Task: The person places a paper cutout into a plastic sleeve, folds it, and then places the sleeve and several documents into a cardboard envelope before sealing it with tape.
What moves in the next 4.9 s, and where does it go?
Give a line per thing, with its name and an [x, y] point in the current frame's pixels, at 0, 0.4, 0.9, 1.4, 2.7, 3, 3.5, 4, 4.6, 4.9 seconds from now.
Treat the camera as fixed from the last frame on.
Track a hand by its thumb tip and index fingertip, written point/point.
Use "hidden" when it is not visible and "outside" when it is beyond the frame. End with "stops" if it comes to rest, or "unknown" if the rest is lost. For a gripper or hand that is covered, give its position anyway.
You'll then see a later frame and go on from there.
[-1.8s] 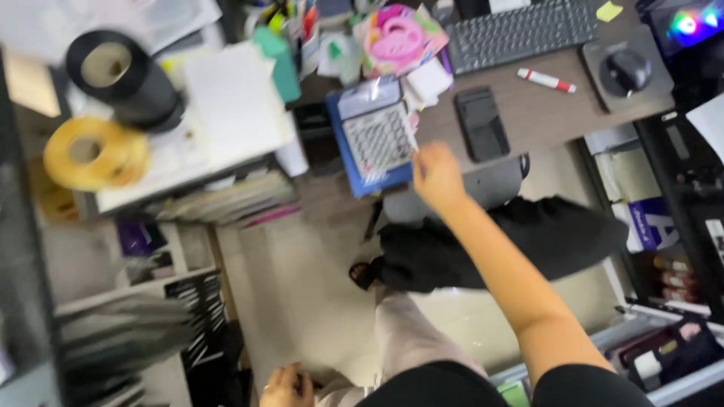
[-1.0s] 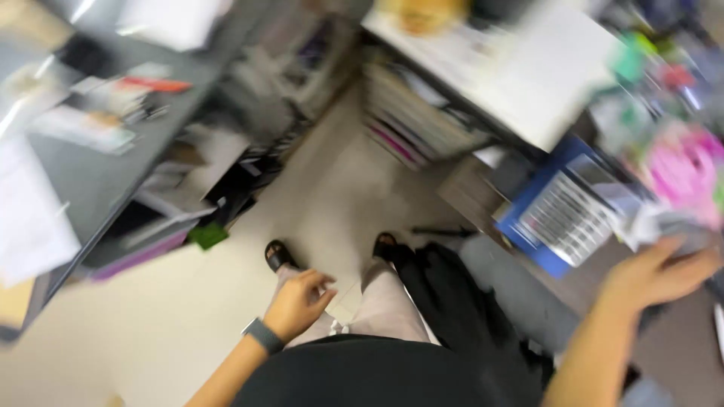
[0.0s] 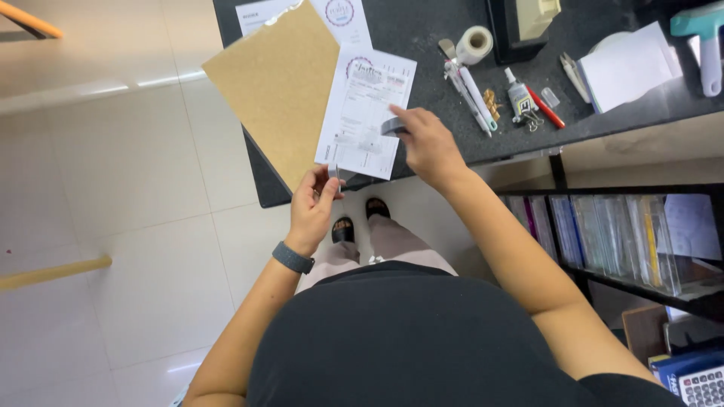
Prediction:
gray self-inking stamp: [395, 127] [376, 125] [405, 157] [410, 165] [586, 14] stops
small translucent stamp cap: [334, 174] [333, 172] [375, 170] [395, 168] hidden hidden hidden hidden hidden hidden
folded invoice with receipt: [365, 111] [365, 111] [365, 111] [365, 111] [357, 125] [367, 137] [430, 154] [440, 154] [427, 139] [427, 181]
brown cardboard in clear plastic sleeve: [281, 96] [281, 96] [281, 96] [281, 96] [281, 96] [281, 96] [296, 92] [298, 95] [293, 97] [299, 93]
clear and white pen: [466, 97] [466, 97] [466, 97] [466, 97] [466, 97] [466, 97] [466, 97] [466, 97] [453, 80] [453, 100]
left hand: [333, 176]/[333, 165] [337, 175]/[332, 164] [375, 176]/[367, 156] [399, 173]/[395, 154] [337, 200]/[319, 141] [329, 199]/[321, 164] [333, 186]/[328, 185] [341, 192]/[333, 188] [342, 168]/[337, 172] [351, 155]/[344, 162]
right hand: [401, 130]/[395, 107] [383, 124]/[369, 109] [414, 152]/[411, 135] [410, 169]/[416, 142] [372, 107]/[378, 53] [395, 123]/[410, 110] [461, 163]/[488, 148] [470, 163]/[485, 151] [464, 158]/[472, 127] [465, 195]/[468, 177]

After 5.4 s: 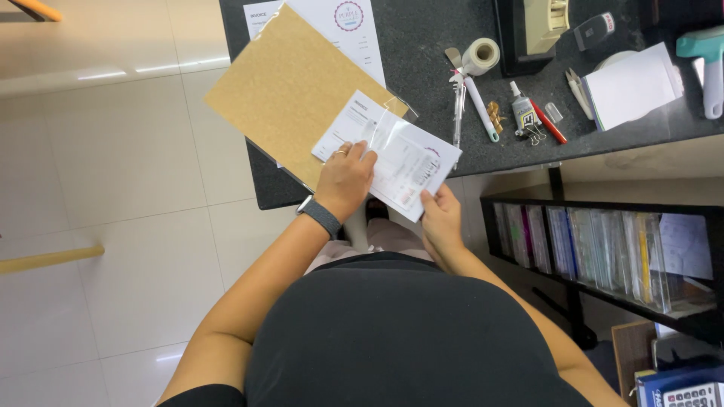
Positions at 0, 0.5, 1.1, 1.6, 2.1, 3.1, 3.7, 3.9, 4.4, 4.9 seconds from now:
folded invoice with receipt: [388, 155] [323, 108] [315, 101] stops
white tape roll: [481, 55] [481, 55] [481, 55] [481, 55] [475, 60] [387, 134] [381, 143] [382, 149] [390, 164] [390, 164]
left hand: [372, 166]/[370, 160] [373, 166]/[371, 156] [366, 209]/[359, 178] [326, 203]/[333, 186] [348, 186]/[344, 170] [377, 127]/[374, 118] [375, 137]/[365, 122] [379, 139]/[361, 127] [385, 155]/[368, 134] [387, 154]/[387, 143]
right hand: [423, 190]/[424, 176] [361, 159]/[362, 160] [398, 181]/[401, 176] [371, 195]/[368, 168] [480, 73]/[468, 47] [399, 131]/[391, 120] [385, 139]/[382, 87] [383, 133]/[379, 86] [393, 104]/[394, 66] [395, 97]/[400, 59]

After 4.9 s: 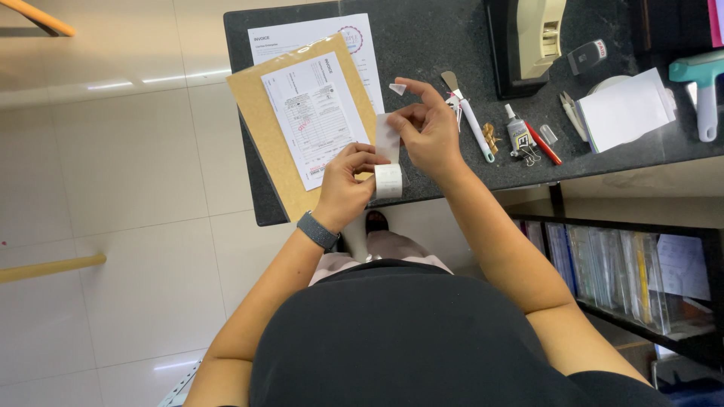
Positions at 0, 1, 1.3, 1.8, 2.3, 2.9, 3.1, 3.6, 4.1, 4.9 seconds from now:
white tape roll: [388, 181] [376, 156] [367, 147] [362, 145] [357, 152] [359, 154] [359, 157] [368, 166] [377, 158] [373, 166]
small white tape scrap: hidden hidden hidden hidden hidden hidden [357, 152] [477, 170] [479, 170] [485, 171]
left hand: [385, 171]/[385, 161] [372, 154]/[376, 136] [354, 146]/[371, 125] [345, 146]/[368, 133] [343, 149]/[359, 135] [347, 153]/[362, 137] [349, 155]/[362, 135] [362, 164]/[369, 148] [379, 154]/[376, 140] [373, 164]/[369, 148]
right hand: [393, 117]/[398, 81] [384, 156]/[382, 132] [399, 146]/[394, 140] [375, 153]/[385, 121] [357, 158]/[360, 149] [360, 156]/[371, 155] [363, 157]/[372, 128] [470, 166]/[474, 165] [476, 159]/[482, 153] [383, 174]/[377, 164]

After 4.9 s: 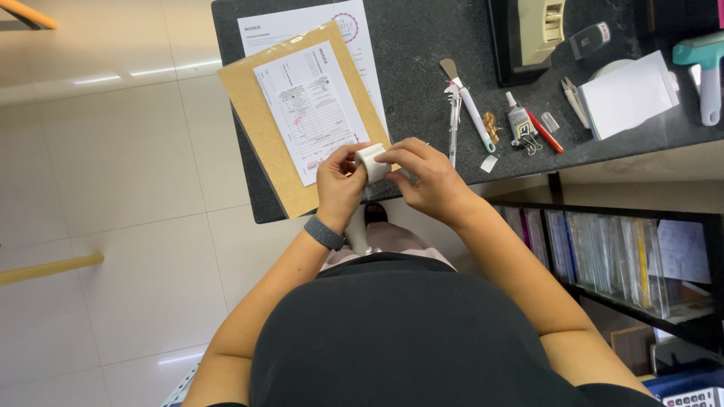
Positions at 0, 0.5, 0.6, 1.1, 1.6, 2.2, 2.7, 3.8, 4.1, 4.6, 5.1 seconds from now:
white tape roll: [373, 162] [377, 161] [377, 161] [376, 161] [376, 160] [380, 172] [384, 168] [384, 165] [387, 167] [387, 161] [389, 160]
left hand: [372, 159]/[369, 142] [372, 159]/[373, 143] [372, 160]/[372, 142] [367, 162]/[370, 142] [367, 161]/[371, 141] [372, 169]/[384, 153] [371, 164]/[381, 145] [398, 182]/[387, 144] [400, 182]/[392, 145] [400, 180]/[390, 144] [400, 177]/[385, 141]
right hand: [384, 170]/[378, 160] [389, 169]/[383, 155] [389, 167]/[382, 154] [388, 167]/[383, 154] [384, 170]/[381, 154] [384, 179]/[385, 172] [388, 175]/[390, 152] [395, 175]/[401, 153] [396, 176]/[403, 153] [401, 169]/[404, 154] [415, 168]/[415, 159]

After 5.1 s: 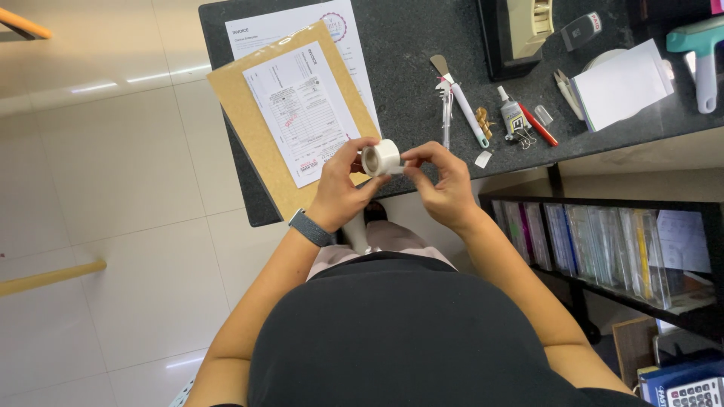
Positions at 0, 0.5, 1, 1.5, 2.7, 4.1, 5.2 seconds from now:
white tape roll: [381, 158] [411, 171] [618, 97] [630, 88] stops
rectangular white tape piece: [403, 163] [411, 125] hidden hidden [354, 162] [365, 161] hidden
left hand: [391, 175]/[376, 139] [429, 187]/[422, 156] [436, 177]/[439, 144] [364, 181]/[367, 179] [289, 220]/[287, 218] [343, 230]/[335, 199] [328, 230]/[327, 199]
right hand: [406, 165]/[406, 156] [424, 164]/[449, 112] [611, 92]/[687, 35] [606, 70]/[645, 46] [357, 192]/[358, 164] [371, 164]/[377, 130] [331, 194]/[331, 196]

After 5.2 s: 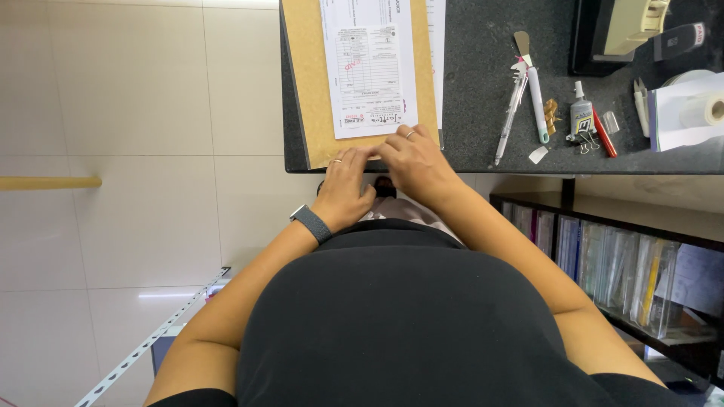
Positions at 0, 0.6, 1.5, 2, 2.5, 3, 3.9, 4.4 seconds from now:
folded invoice with receipt: [370, 60] [370, 60] [370, 60] [370, 60] [370, 60] [370, 60] [370, 60] [361, 78]
brown cardboard in clear plastic sleeve: [362, 67] [362, 67] [361, 70] [361, 70] [361, 70] [361, 70] [361, 70] [351, 82]
rectangular white tape piece: hidden [425, 147] [465, 114] [461, 105] [379, 147] [375, 147] [375, 147] [363, 159]
left hand: [369, 189]/[375, 156] [371, 196]/[379, 159] [362, 189]/[379, 160] [359, 187]/[378, 159] [362, 194]/[379, 158] [361, 197]/[378, 158] [335, 188]/[361, 160] [301, 181]/[313, 175]
right hand: [385, 151]/[384, 154] [430, 143]/[429, 135] [440, 147]/[457, 119] [437, 144]/[453, 111] [387, 142]/[396, 129] [381, 142]/[392, 132] [385, 149]/[392, 141] [417, 181]/[418, 169]

